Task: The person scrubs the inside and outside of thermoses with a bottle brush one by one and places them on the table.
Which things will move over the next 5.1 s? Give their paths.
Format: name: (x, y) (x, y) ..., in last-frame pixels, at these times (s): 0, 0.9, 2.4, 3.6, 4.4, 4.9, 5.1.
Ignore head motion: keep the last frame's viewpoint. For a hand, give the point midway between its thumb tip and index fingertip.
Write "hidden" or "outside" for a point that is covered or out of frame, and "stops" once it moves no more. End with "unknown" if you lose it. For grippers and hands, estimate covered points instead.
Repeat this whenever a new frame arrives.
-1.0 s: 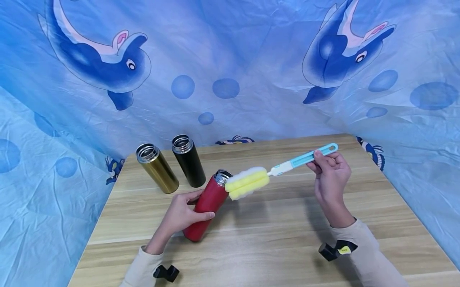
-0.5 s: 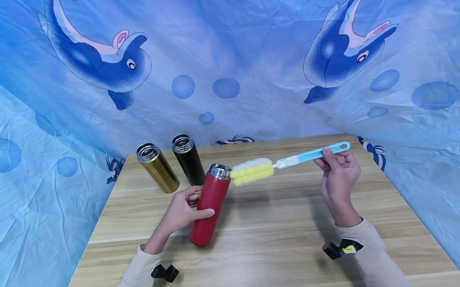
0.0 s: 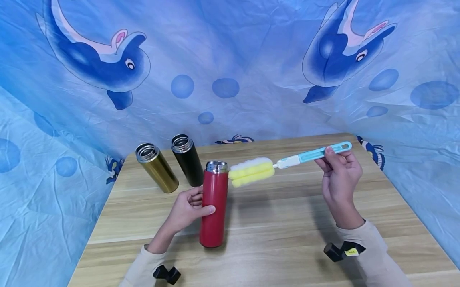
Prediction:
red thermos: (214, 204) (224, 204) (226, 202) (224, 197) (222, 193) (222, 191) (221, 189)
yellow sponge bottle brush with blue handle: (289, 163) (274, 158) (270, 153) (269, 166) (272, 178) (275, 195) (274, 201)
left hand: (208, 199) (216, 196) (218, 196) (214, 190) (212, 186) stops
right hand: (329, 149) (314, 149) (309, 145) (305, 157) (307, 166) (309, 178) (308, 181)

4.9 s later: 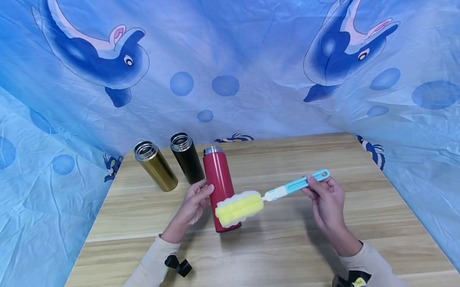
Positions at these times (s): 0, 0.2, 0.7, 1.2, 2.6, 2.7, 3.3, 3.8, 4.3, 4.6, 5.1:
red thermos: (221, 190) (220, 188) (222, 189) (223, 189) (226, 190) (226, 190) (226, 193) (225, 194) (226, 196) stops
yellow sponge bottle brush with blue handle: (275, 195) (274, 201) (276, 193) (276, 176) (273, 160) (273, 160) (271, 157) (269, 156) (268, 157) (269, 155) (272, 152)
left hand: (211, 183) (210, 182) (212, 182) (212, 180) (220, 186) (220, 186) (221, 188) (221, 189) (218, 194) stops
right hand: (309, 178) (309, 181) (311, 176) (312, 160) (310, 146) (309, 146) (308, 145) (306, 145) (305, 145) (306, 144) (309, 144)

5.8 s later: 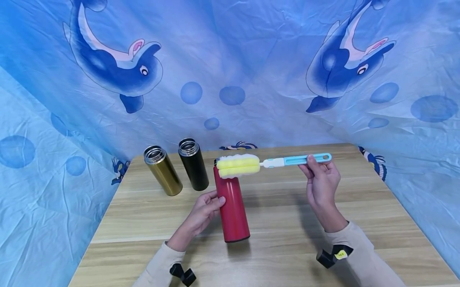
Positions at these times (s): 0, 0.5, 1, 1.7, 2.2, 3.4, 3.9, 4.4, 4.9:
red thermos: (231, 201) (232, 201) (231, 199) (231, 192) (230, 188) (229, 189) (229, 189) (227, 188) (227, 184)
yellow sponge bottle brush with blue handle: (273, 163) (274, 166) (274, 168) (274, 170) (275, 165) (276, 170) (277, 179) (278, 188) (281, 196)
left hand: (224, 197) (223, 198) (221, 195) (221, 189) (221, 184) (220, 186) (219, 186) (218, 185) (217, 181)
right hand: (309, 157) (310, 161) (310, 164) (308, 164) (311, 162) (311, 165) (312, 172) (314, 179) (316, 183)

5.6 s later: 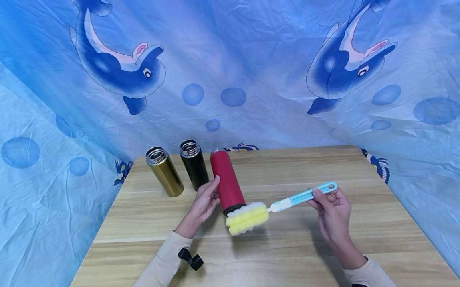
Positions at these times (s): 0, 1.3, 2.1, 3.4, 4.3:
red thermos: (228, 183) (229, 182) (212, 181) (130, 181) (132, 172)
yellow sponge bottle brush with blue handle: (281, 205) (284, 208) (297, 197) (308, 191) (308, 192)
left hand: (217, 179) (220, 180) (204, 183) (124, 185) (124, 175)
right hand: (316, 191) (319, 193) (333, 186) (347, 182) (346, 184)

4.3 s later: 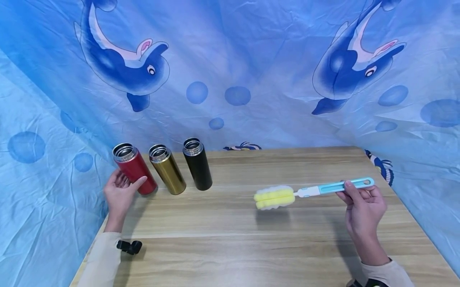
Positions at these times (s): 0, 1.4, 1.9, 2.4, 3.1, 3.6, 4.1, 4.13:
left hand: (127, 172) (124, 174) (128, 188) (150, 176) (163, 170) (163, 170) (161, 176) (161, 177)

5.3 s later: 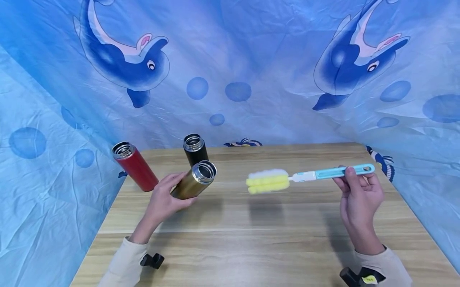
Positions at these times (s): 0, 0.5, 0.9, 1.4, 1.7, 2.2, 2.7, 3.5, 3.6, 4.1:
gold thermos: (193, 181) (203, 183) (214, 190) (216, 189) (218, 189) (217, 188) (217, 191) (220, 194) stops
yellow sponge bottle brush with blue handle: (308, 176) (310, 167) (310, 167) (302, 164) (300, 164) (298, 163) (294, 167) (290, 171) stops
left hand: (187, 188) (195, 189) (206, 195) (211, 194) (212, 194) (211, 193) (211, 196) (214, 200) stops
right hand: (350, 169) (356, 160) (356, 155) (348, 150) (344, 150) (341, 149) (336, 152) (330, 154) (330, 155) (326, 156)

